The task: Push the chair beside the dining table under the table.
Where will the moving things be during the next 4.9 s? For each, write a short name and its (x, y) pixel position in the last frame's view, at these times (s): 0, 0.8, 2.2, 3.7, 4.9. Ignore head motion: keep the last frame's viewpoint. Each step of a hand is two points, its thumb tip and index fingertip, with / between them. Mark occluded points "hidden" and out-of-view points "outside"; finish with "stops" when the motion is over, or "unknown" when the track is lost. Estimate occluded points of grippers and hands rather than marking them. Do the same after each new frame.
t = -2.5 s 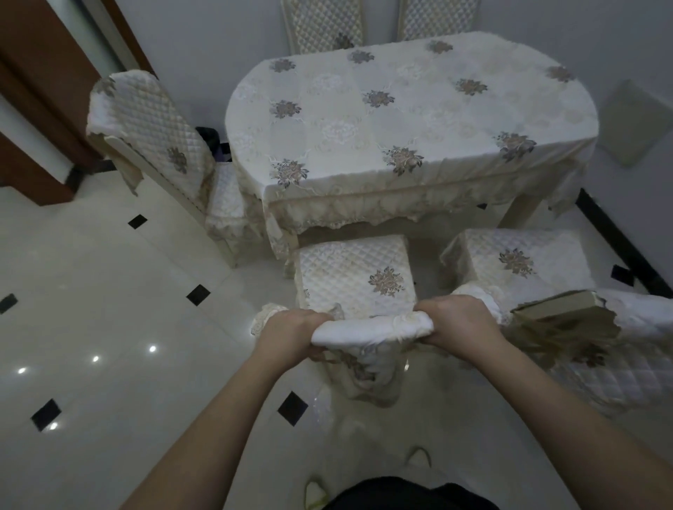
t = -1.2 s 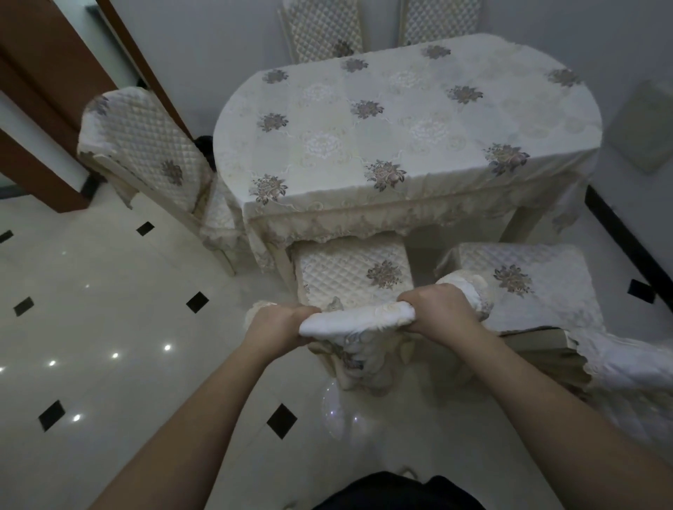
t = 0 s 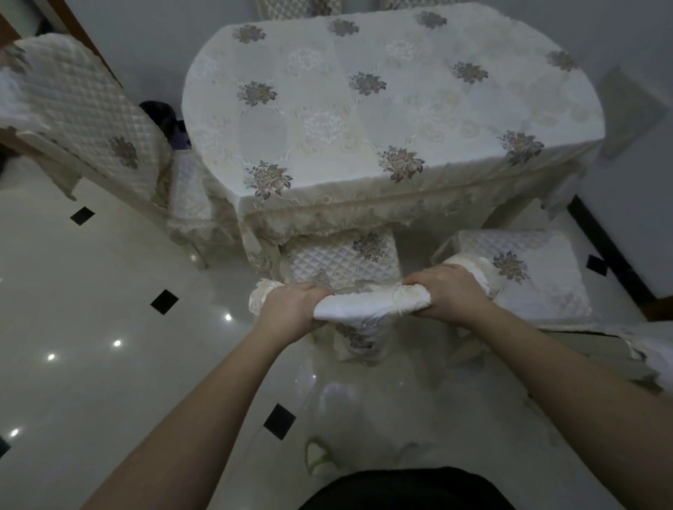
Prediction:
dining chair with cream quilted cover: (352, 294) (353, 288) (375, 328) (402, 330) (402, 330)
dining chair with cream quilted cover: (547, 310) (547, 310) (547, 310) (547, 310) (524, 322)
left hand: (329, 319)/(331, 297) (329, 318)/(330, 294) (450, 408)/(442, 354) outside outside
right hand: (403, 310)/(405, 286) (405, 304)/(407, 286) (555, 434)/(565, 382) outside outside

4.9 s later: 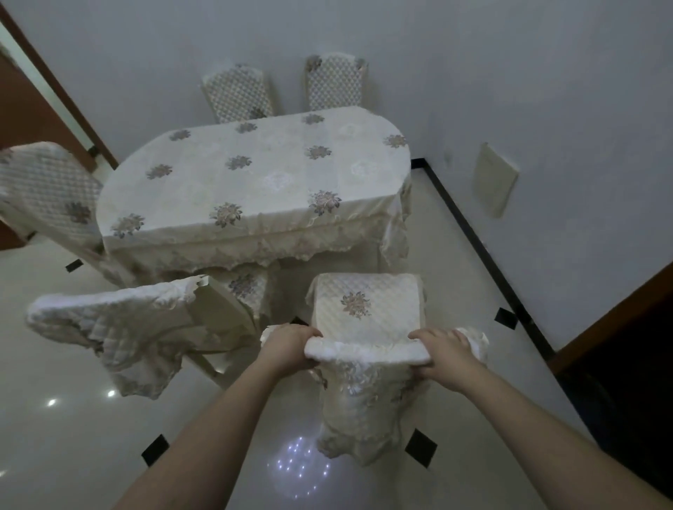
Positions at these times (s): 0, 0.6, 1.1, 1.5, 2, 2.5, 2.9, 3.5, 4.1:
dining chair with cream quilted cover: (158, 326) (158, 326) (158, 326) (158, 326) (158, 326) (158, 326) (158, 326) (158, 326) (129, 315)
dining chair with cream quilted cover: (368, 358) (364, 360) (332, 361) (330, 349) (336, 326) (335, 310) (333, 305) (331, 306) (346, 297)
left hand: (319, 358)/(320, 341) (302, 364)/(297, 357) (262, 371)/(262, 360) (262, 351)/(265, 340) (278, 312)/(281, 304) (290, 288)/(290, 284) (287, 284)/(289, 277) (267, 294)/(261, 261) (186, 303)/(173, 266)
right hand: (413, 369)/(407, 333) (419, 365)/(400, 353) (373, 358)/(358, 348) (365, 343)/(358, 332) (369, 303)/(363, 292) (375, 273)/(363, 266) (373, 269)/(360, 261) (355, 281)/(356, 254) (240, 292)/(251, 264)

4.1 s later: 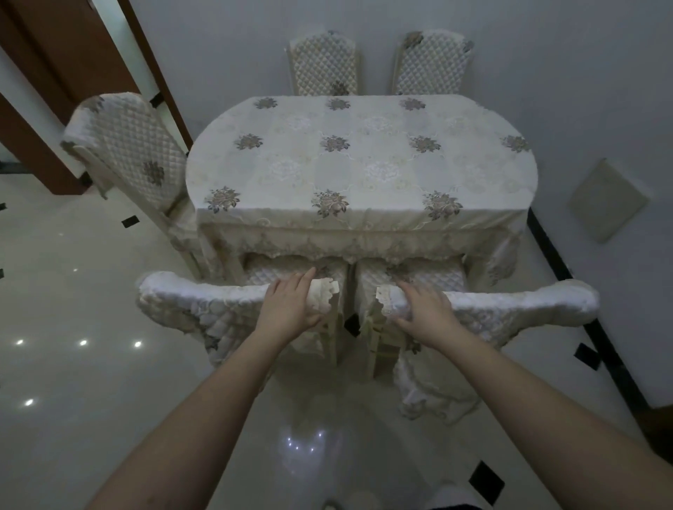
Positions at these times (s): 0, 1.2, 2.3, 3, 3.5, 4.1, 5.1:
dining chair with cream quilted cover: (242, 310) (244, 312) (246, 313) (262, 319) stops
dining chair with cream quilted cover: (463, 321) (460, 322) (453, 321) (449, 320) (447, 326) (448, 326) (440, 312)
left hand: (322, 314)/(309, 268) (297, 300)/(302, 290) (318, 317)/(315, 280) (355, 316)/(356, 271) (424, 309)/(424, 290) (419, 307)/(418, 294) (477, 345)/(452, 298)
right hand: (390, 313)/(399, 279) (402, 298)/(395, 285) (459, 312)/(466, 289) (459, 312)/(464, 283) (537, 306)/(523, 282) (539, 313)/(529, 294) (562, 344)/(580, 317)

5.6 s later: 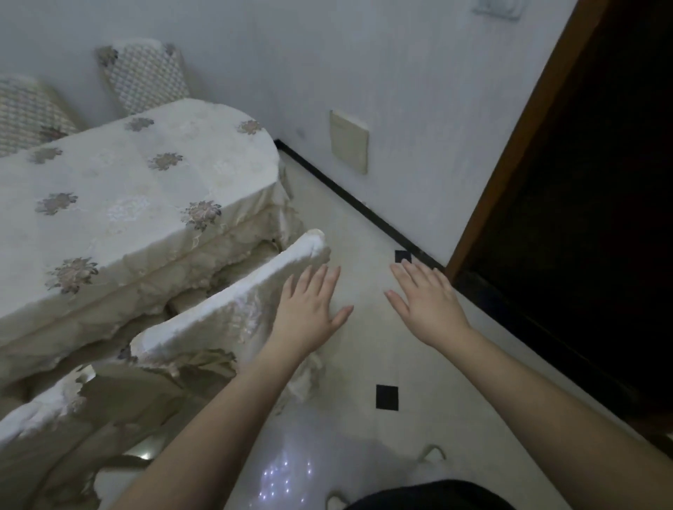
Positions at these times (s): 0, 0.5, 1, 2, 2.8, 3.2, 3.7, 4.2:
left hand: (349, 305)/(332, 268) (468, 238)/(459, 207) (429, 152)/(419, 133) (364, 23)/(352, 14) (297, 17)/(288, 14) (257, 17)/(249, 16) (245, 21)/(232, 16) (229, 22)/(217, 16)
right hand: (389, 289)/(395, 261) (514, 242)/(515, 227) (462, 166)/(463, 148) (389, 22)/(388, 10) (322, 1)/(316, 2) (281, 7)/(280, 6) (263, 18)/(259, 16) (240, 18)/(235, 14)

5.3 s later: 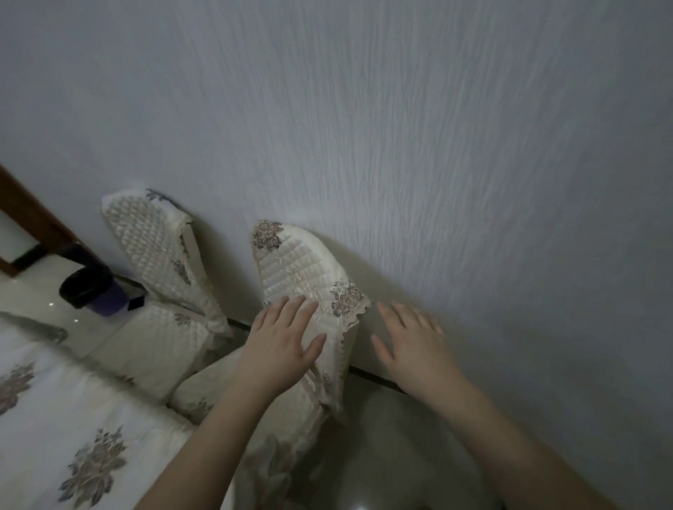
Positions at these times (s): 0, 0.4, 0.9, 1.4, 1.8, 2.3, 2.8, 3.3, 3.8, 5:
dining chair with cream quilted cover: (300, 342) (300, 342) (300, 307) (298, 317) (289, 318) (261, 317) (233, 324) (232, 322) (235, 322) (226, 318)
left hand: (322, 334)/(314, 301) (314, 304)/(304, 275) (307, 267)/(305, 238) (312, 253)/(307, 231) (303, 253)/(291, 234) (264, 250)/(247, 233) (230, 257)/(211, 244) (226, 255)/(209, 239) (226, 259)/(207, 243) (208, 286)/(191, 273)
right hand: (373, 333)/(380, 300) (341, 297)/(344, 271) (321, 284)/(337, 255) (321, 289)/(333, 255) (311, 286)/(323, 256) (280, 280)/(285, 248) (252, 285)/(251, 254) (248, 281)/(247, 254) (244, 283)/(242, 254) (232, 292)/(230, 265)

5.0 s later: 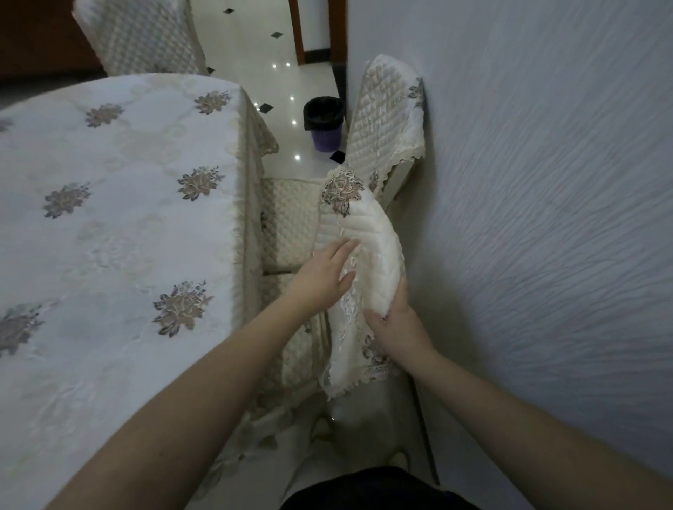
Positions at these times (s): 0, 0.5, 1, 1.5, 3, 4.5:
dining chair with cream quilted cover: (352, 289) (338, 292) (340, 299) (343, 294) (347, 297) hidden
left hand: (355, 272)/(355, 240) (406, 352)/(364, 305) (389, 354)/(357, 308) (391, 351)/(360, 305) (395, 358)/(361, 314) outside
right hand: (368, 304)/(398, 269) (370, 264)/(393, 238) (370, 269)/(389, 249) (373, 266)/(393, 244) (367, 285)/(402, 252) outside

